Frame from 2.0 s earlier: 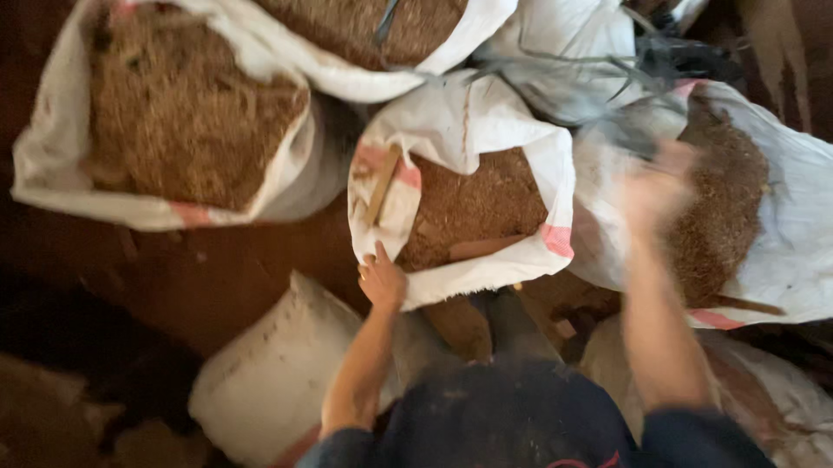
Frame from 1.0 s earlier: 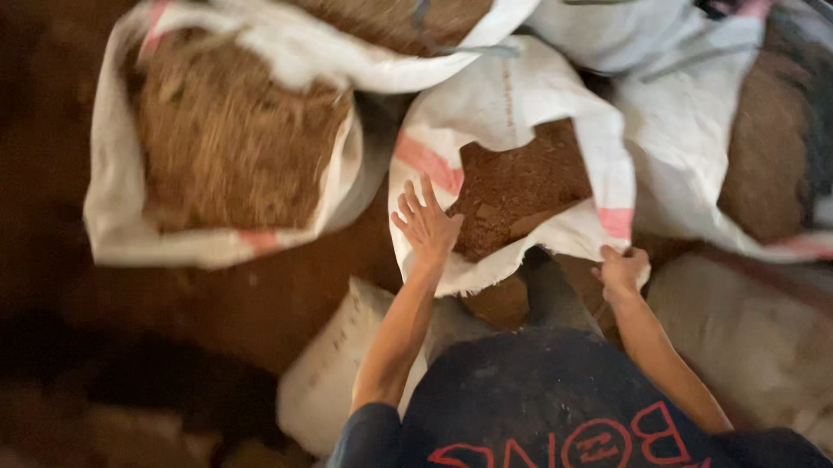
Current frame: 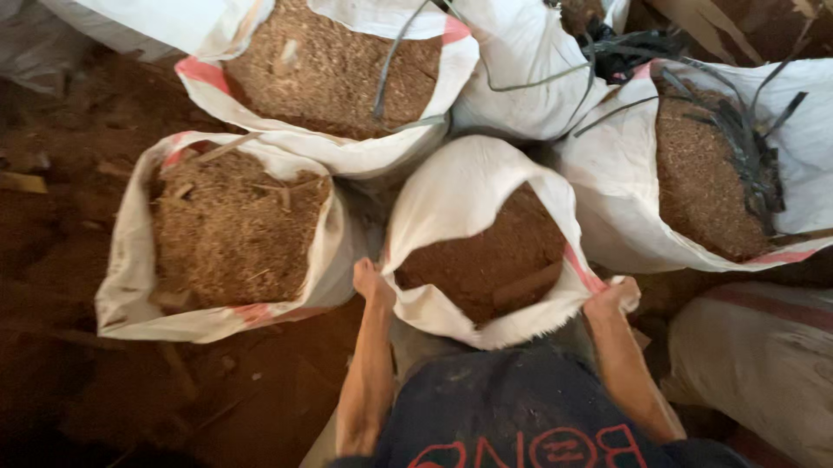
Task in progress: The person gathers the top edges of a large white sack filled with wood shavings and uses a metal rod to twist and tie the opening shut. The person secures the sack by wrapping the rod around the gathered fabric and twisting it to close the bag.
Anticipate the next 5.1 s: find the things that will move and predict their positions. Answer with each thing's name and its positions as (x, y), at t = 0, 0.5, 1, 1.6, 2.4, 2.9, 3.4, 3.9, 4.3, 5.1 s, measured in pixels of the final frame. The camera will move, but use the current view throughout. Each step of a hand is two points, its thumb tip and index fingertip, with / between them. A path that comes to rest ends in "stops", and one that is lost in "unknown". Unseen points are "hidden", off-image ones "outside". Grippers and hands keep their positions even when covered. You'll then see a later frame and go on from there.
white red-striped sack of fine dark sawdust: (484, 247) (486, 273) (432, 271) (454, 252) (431, 267) (443, 304) (442, 281) (460, 292) (439, 259) (431, 269)
left hand: (365, 260)/(369, 268) (369, 319)/(376, 325) (421, 381)/(397, 420) (393, 435)/(405, 422) (331, 396)/(351, 385) (372, 445)/(355, 462) (403, 421)/(413, 431) outside (329, 397)/(334, 402) (285, 391)/(295, 386)
right hand: (616, 273)/(613, 276) (567, 265)/(566, 273) (456, 281)/(461, 229) (450, 199)/(429, 200) (510, 233)/(498, 242) (504, 256)/(496, 251) (518, 256)/(506, 272) (568, 220)/(557, 229) (567, 260)/(561, 262) (520, 239)/(528, 229)

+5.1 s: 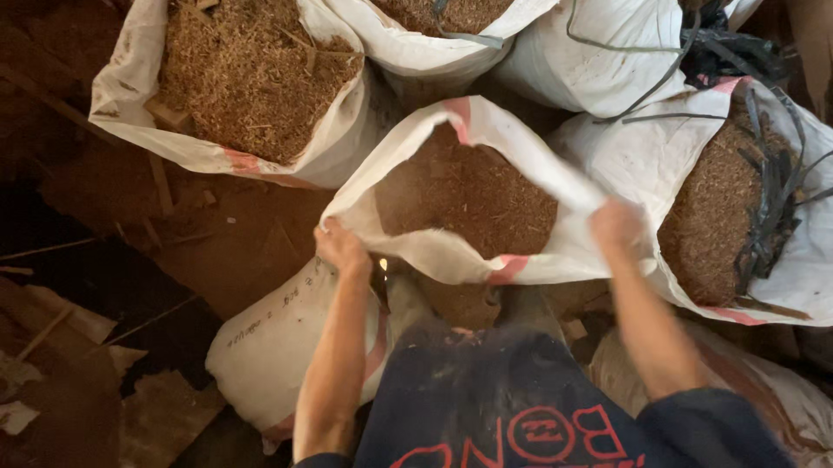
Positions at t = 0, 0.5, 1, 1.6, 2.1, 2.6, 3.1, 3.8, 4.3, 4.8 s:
white red-striped sack of fine dark sawdust: (469, 195) (468, 195) (475, 221) (479, 224) (500, 236) (459, 200) (435, 168) stops
white red-striped sack of coarse wood shavings: (247, 78) (247, 78) (247, 78) (247, 78) (247, 78) (247, 78) (247, 78) (247, 78) (236, 59) (240, 52)
left hand: (325, 217)/(332, 218) (364, 248)/(328, 247) (312, 238)/(323, 231) (353, 229)/(363, 237) (408, 269)/(421, 281) (345, 258)/(359, 257) (269, 226)/(274, 223) (114, 148)/(109, 144) (136, 82)/(134, 55) (102, 27)/(81, 5)
right hand: (600, 210)/(612, 206) (603, 217)/(640, 212) (639, 213)/(633, 213) (605, 296)/(597, 299) (698, 309)/(702, 332) (574, 177)/(570, 185) (416, 186)/(427, 177) (302, 144)/(313, 139) (311, 141)/(333, 123) (332, 154)/(354, 151)

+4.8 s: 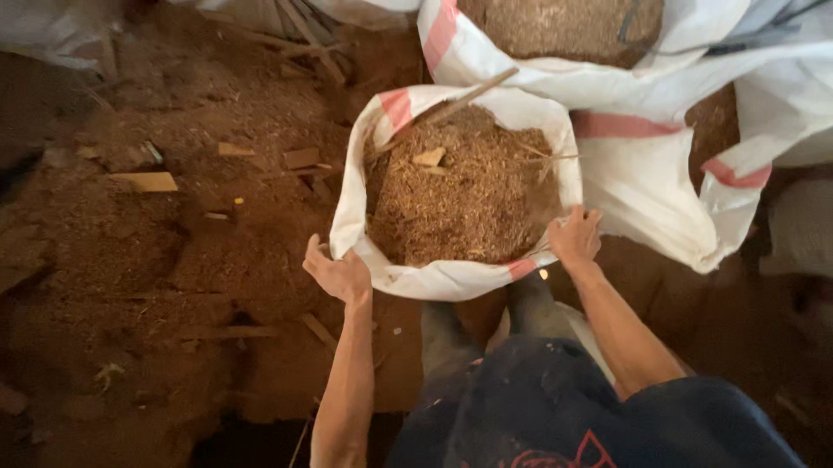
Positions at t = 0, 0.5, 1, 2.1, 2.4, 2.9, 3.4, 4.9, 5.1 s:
white red-striped sack of coarse wood shavings: (462, 189) (442, 187) (441, 198) (419, 187) (419, 183) (412, 168) (426, 191) (436, 210) (436, 210)
long thin wooden stick: (458, 104) (458, 104) (458, 104) (404, 178) (418, 170) (362, 190) (407, 221) (245, 314) (211, 334)
pale wooden block: (399, 286) (399, 286) (399, 286) hidden hidden hidden hidden (193, 308) (165, 331)
left hand: (343, 244)/(318, 239) (295, 245)/(288, 254) (316, 188)/(307, 178) (312, 175)/(314, 141) (266, 125)/(271, 136) (349, 269)/(310, 271) (400, 267)/(400, 251) (352, 346)/(363, 342) (350, 353)/(360, 349)
right hand: (556, 224)/(574, 208) (575, 150)/(584, 141) (540, 159)/(543, 145) (447, 208)/(452, 202) (463, 205)/(471, 190) (396, 196)/(416, 183) (452, 250)/(458, 237) (214, 304)/(220, 307) (196, 331)/(207, 331)

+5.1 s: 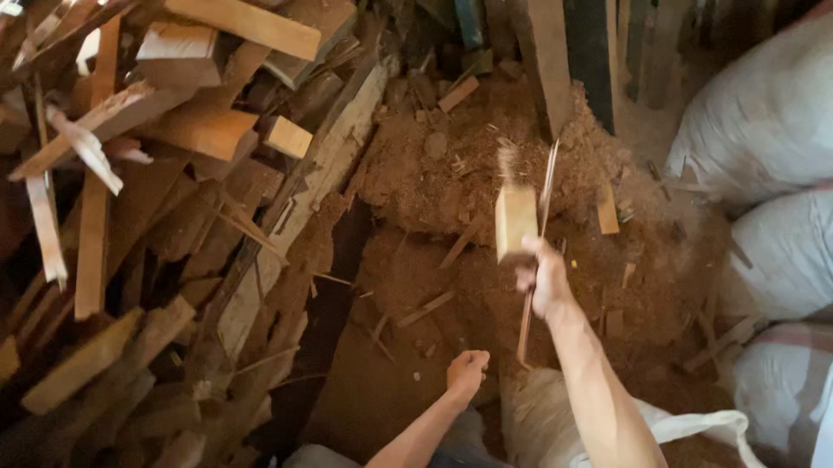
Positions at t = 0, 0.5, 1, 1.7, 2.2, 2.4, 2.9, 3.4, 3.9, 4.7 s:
white red-striped sack of coarse wood shavings: (612, 429) (612, 429) (612, 429) (632, 400) (629, 403) (627, 415) (648, 418) (635, 379) (611, 380) (614, 403)
long thin wooden stick: (538, 254) (470, 195) (488, 138) hidden hidden hidden hidden hidden hidden hidden
pale wooden block: (517, 222) (393, 79) hidden hidden hidden hidden hidden hidden hidden hidden
flat brown wood piece: (710, 414) (710, 414) (710, 414) (721, 402) (677, 398) stops
left hand: (485, 351)/(485, 359) (491, 319)/(499, 330) (509, 351)/(516, 341) (586, 335)/(578, 328) (581, 299)/(567, 301) (576, 292)/(562, 296) (575, 352)/(573, 337) (601, 277)/(594, 277) (667, 281)/(654, 241) (631, 293)/(643, 258)
right hand: (531, 242)/(524, 248) (460, 208)/(464, 206) (478, 205)/(486, 200) (677, 431)/(718, 437) outside outside outside outside outside outside

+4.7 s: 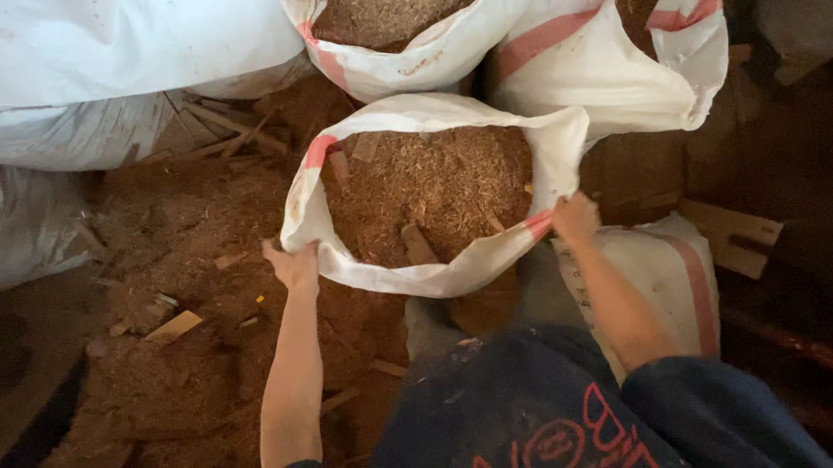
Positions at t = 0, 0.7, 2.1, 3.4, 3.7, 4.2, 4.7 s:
white red-striped sack of coarse wood shavings: (432, 192) (440, 206) (469, 203) (442, 191) (433, 174) (438, 184) (422, 192)
left hand: (308, 237)/(260, 236) (285, 220)/(308, 229) (359, 299)/(369, 312) (327, 287)/(345, 296) (292, 314)/(308, 331) (351, 295)/(332, 313) (364, 284)/(355, 281)
right hand: (561, 198)/(569, 207) (581, 157)/(569, 145) (588, 126)/(586, 138) (590, 118)/(594, 126) (634, 55)/(648, 66) (621, 108)/(614, 105) (390, 310)/(363, 273)

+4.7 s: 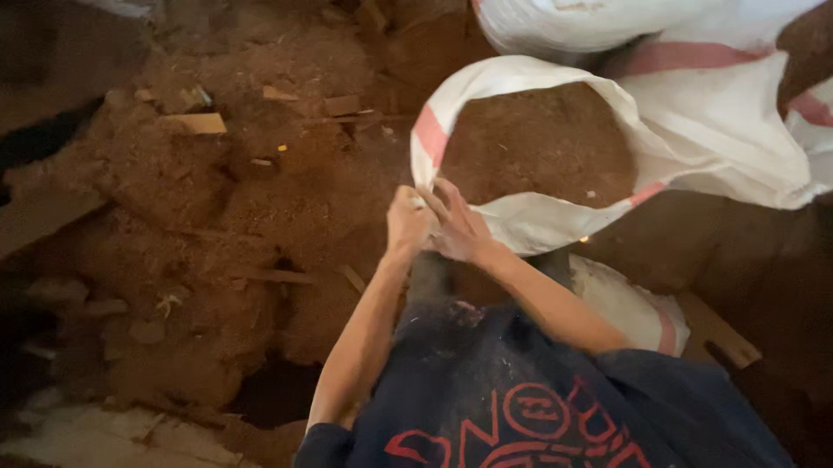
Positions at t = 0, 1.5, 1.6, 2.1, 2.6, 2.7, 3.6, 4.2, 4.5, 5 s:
white red-striped sack of coarse wood shavings: (540, 153) (498, 160) (503, 159) (543, 151) (551, 141) (552, 141) (541, 128) (530, 115) (529, 118) (522, 134)
long dark grey strap: outside outside outside outside outside outside outside outside (575, 76) (568, 94)
left hand: (427, 207)/(418, 201) (415, 232)/(452, 240) (450, 228)/(468, 240) (455, 243)/(465, 241) (476, 211)/(485, 214) (482, 204)/(490, 206) (508, 212)/(497, 207) (485, 216)/(471, 222) (488, 227)/(486, 226) (469, 212)/(510, 219)
right hand: (435, 243)/(432, 197) (462, 280)/(461, 279) (452, 289)/(452, 282) (467, 256)/(455, 239) (480, 235)/(477, 228) (487, 236)/(486, 229) (541, 121)/(539, 134) (593, 90)/(593, 82) (494, 232)/(468, 203) (487, 230)/(486, 221)

